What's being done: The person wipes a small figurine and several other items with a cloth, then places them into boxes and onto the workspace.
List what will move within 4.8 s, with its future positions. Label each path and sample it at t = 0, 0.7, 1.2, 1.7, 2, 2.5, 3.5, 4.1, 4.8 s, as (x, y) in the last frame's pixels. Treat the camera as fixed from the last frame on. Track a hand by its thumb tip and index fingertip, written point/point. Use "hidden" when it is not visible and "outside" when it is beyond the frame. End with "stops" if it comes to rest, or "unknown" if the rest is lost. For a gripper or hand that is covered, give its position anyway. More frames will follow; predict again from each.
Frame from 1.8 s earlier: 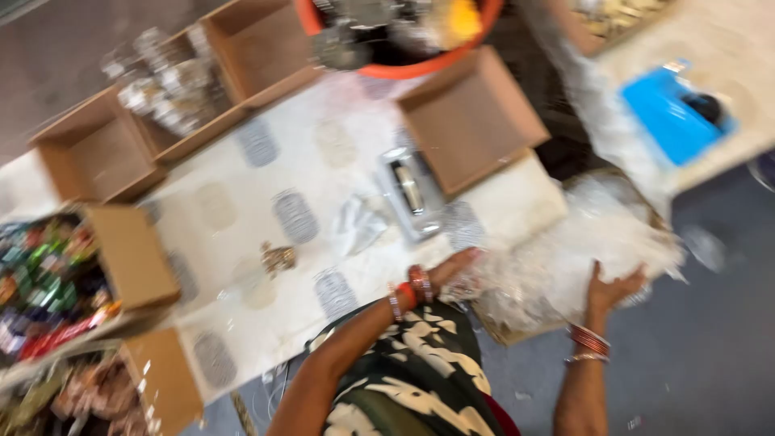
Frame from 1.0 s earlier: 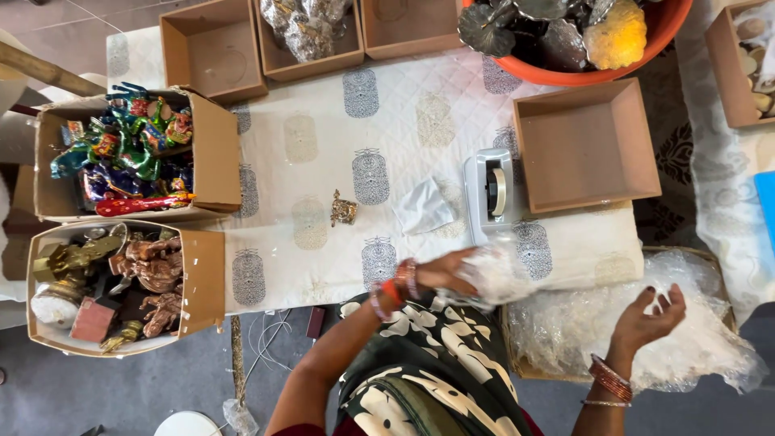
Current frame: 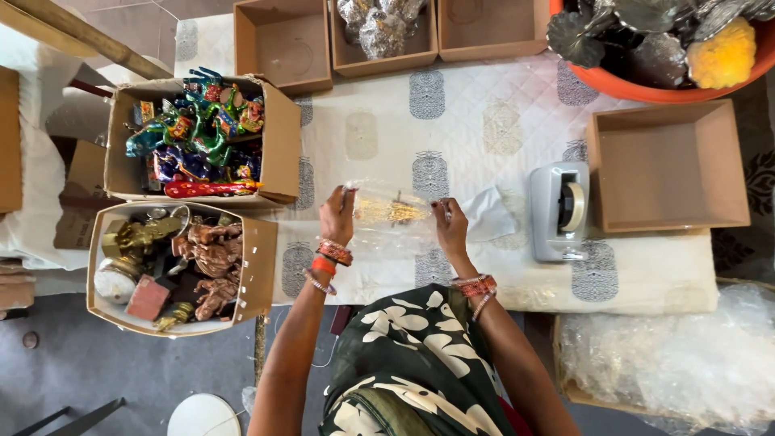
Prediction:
small brass figurine: (401, 211) (401, 211) (401, 211) (401, 211) (401, 211) (404, 205) (403, 224) (413, 236) (417, 228)
clear plastic wrap sheet: (390, 218) (396, 215) (404, 219) (394, 213) (398, 206) (411, 203) (402, 222) (390, 218) (388, 220)
left hand: (352, 191)/(354, 193) (383, 193)/(377, 199) (391, 217)/(393, 203) (354, 178)/(353, 177) (381, 217)/(369, 202) (402, 219)/(394, 206) (387, 234)/(395, 224) (376, 227)/(391, 207) (367, 240)/(387, 212)
right hand: (435, 204)/(435, 205) (418, 202)/(423, 198) (420, 206)/(422, 197) (429, 204)/(429, 202) (417, 220)/(434, 196) (429, 209)/(436, 185) (419, 251)/(423, 241) (412, 238)/(414, 222) (419, 228)/(423, 222)

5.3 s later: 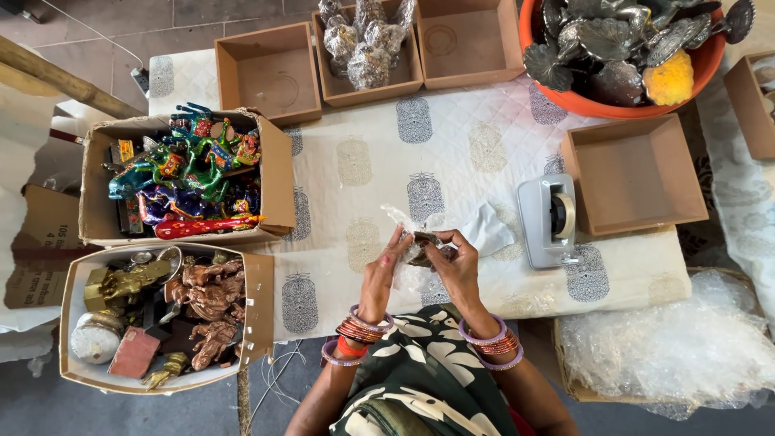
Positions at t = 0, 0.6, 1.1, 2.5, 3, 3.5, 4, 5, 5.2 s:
small brass figurine: (420, 249) (412, 256) (400, 249) (392, 251) (387, 246) (385, 254) (389, 259) (383, 245) (387, 245)
clear plastic wrap sheet: (408, 237) (411, 248) (412, 235) (400, 229) (396, 230) (392, 237) (397, 232) (395, 221) (396, 222)
left hand: (389, 261)/(409, 249) (407, 254)/(399, 233) (391, 252)/(386, 236) (363, 268)/(357, 256) (355, 263)/(345, 256) (352, 272)/(344, 260) (354, 277)/(347, 267) (354, 265)/(348, 253) (359, 265)/(354, 251)
right hand: (426, 247)/(429, 238) (417, 254)/(420, 243) (447, 244)/(444, 236) (447, 218)/(453, 216) (422, 236)/(430, 217) (429, 234)/(430, 225) (421, 230)/(434, 211) (416, 206)/(428, 202) (412, 214)/(420, 207)

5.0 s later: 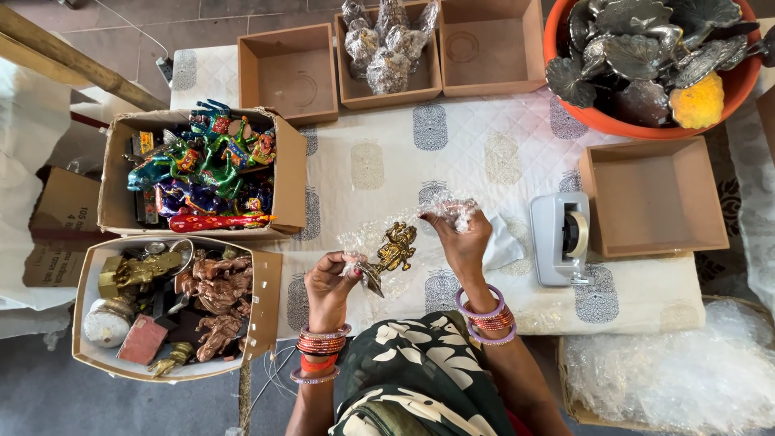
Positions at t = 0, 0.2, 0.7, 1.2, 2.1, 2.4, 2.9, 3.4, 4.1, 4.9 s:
small brass figurine: (391, 251) (394, 251) (405, 249) (406, 248) (411, 240) (414, 241) (417, 244) (427, 250) (424, 264) (418, 273)
clear plastic wrap sheet: (404, 228) (405, 229) (405, 233) (400, 232) (409, 235) (415, 239) (416, 238) (425, 241) (425, 258) (414, 272)
left hand: (360, 270)/(355, 258) (366, 270)/(362, 256) (388, 257)/(385, 244) (395, 252)/(394, 239) (402, 237)/(401, 229) (401, 240)/(400, 232) (408, 244)/(409, 237) (419, 256)/(423, 248) (419, 282)/(422, 263) (392, 289)/(395, 273)
right hand: (427, 214)/(439, 211) (422, 222)/(430, 216) (423, 254)/(423, 245) (423, 257)/(417, 243) (451, 263)/(447, 241) (408, 313)/(448, 248) (440, 258)/(436, 252) (440, 258)/(445, 232) (430, 277)/(432, 251) (425, 256)/(426, 252)

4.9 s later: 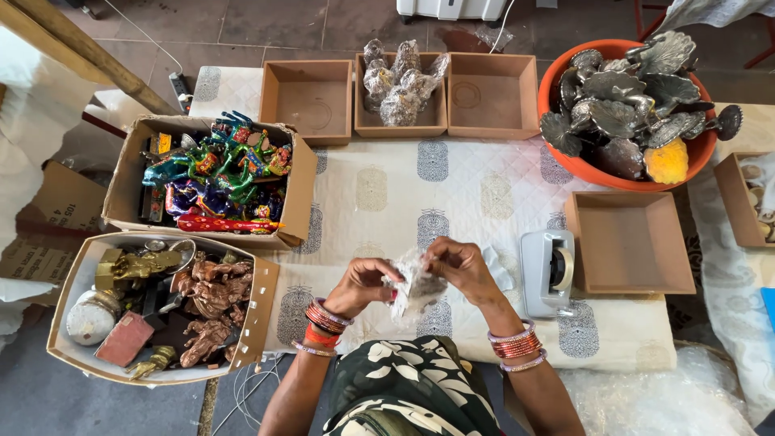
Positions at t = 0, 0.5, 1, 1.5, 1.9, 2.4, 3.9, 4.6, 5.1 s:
small brass figurine: (419, 283) (411, 272) (398, 270) (400, 286) (396, 280) (362, 267) (399, 270) (395, 277) (395, 268)
clear plastic wrap sheet: (415, 282) (413, 276) (405, 273) (404, 289) (398, 286) (363, 269) (399, 269) (395, 277) (395, 268)
left hand: (393, 297)/(398, 282) (403, 280)/(394, 228) (400, 271)/(406, 253) (400, 285)/(404, 279) (398, 278)/(401, 262) (351, 272)/(359, 255) (388, 273)/(388, 260) (393, 270)/(387, 263) (391, 258)/(386, 252)
right hand: (427, 268)/(428, 264) (425, 261)/(425, 256) (411, 269)/(409, 253) (426, 298)/(407, 290) (413, 289)/(403, 288) (379, 280)/(364, 275) (411, 289)/(400, 283) (410, 291)/(399, 288) (406, 276)/(398, 276)

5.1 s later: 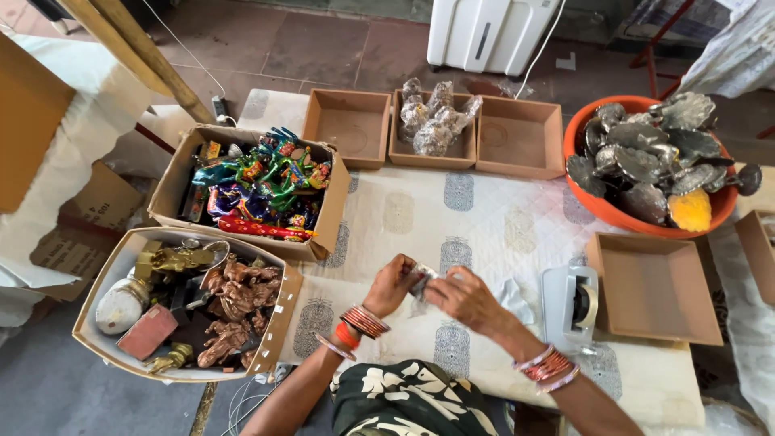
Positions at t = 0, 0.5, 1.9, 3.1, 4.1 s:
small brass figurine: (421, 282) (429, 280) (430, 253) (437, 257) (450, 289)
clear plastic wrap sheet: (421, 282) (431, 276) (430, 255) (437, 257) (450, 289)
left hand: (418, 273)/(413, 267) (418, 286)/(420, 279) (409, 270)/(409, 260) (404, 269)/(416, 262) (439, 284)/(445, 279)
right hand: (432, 290)/(424, 290) (427, 302)/(421, 294) (453, 283)/(458, 282) (457, 286)/(452, 284) (450, 293)/(452, 251)

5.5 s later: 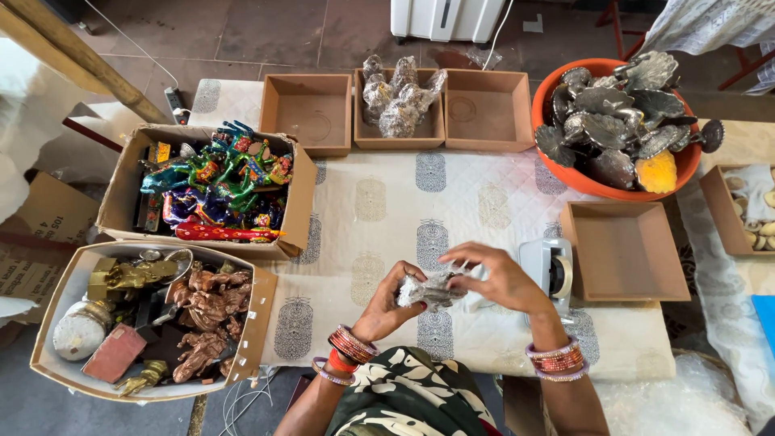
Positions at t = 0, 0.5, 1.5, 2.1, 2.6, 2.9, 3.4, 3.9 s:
small brass figurine: (431, 291) (426, 285) (426, 267) (419, 264) (408, 262) (412, 256) stops
clear plastic wrap sheet: (431, 291) (427, 285) (426, 267) (417, 265) (406, 261) (412, 254) stops
left hand: (424, 309)/(423, 282) (420, 305)/(420, 275) (425, 283)/(417, 259) (418, 283)/(413, 254) (413, 277)/(407, 248) (412, 275)/(405, 248) (404, 272)/(401, 254) (402, 265)/(391, 256)
right hand: (450, 286)/(441, 260) (458, 268)/(453, 260) (457, 250)/(448, 246) (437, 265)/(441, 255) (424, 265)/(417, 257) (421, 276)/(411, 264) (424, 284)/(409, 272) (437, 269)/(441, 255)

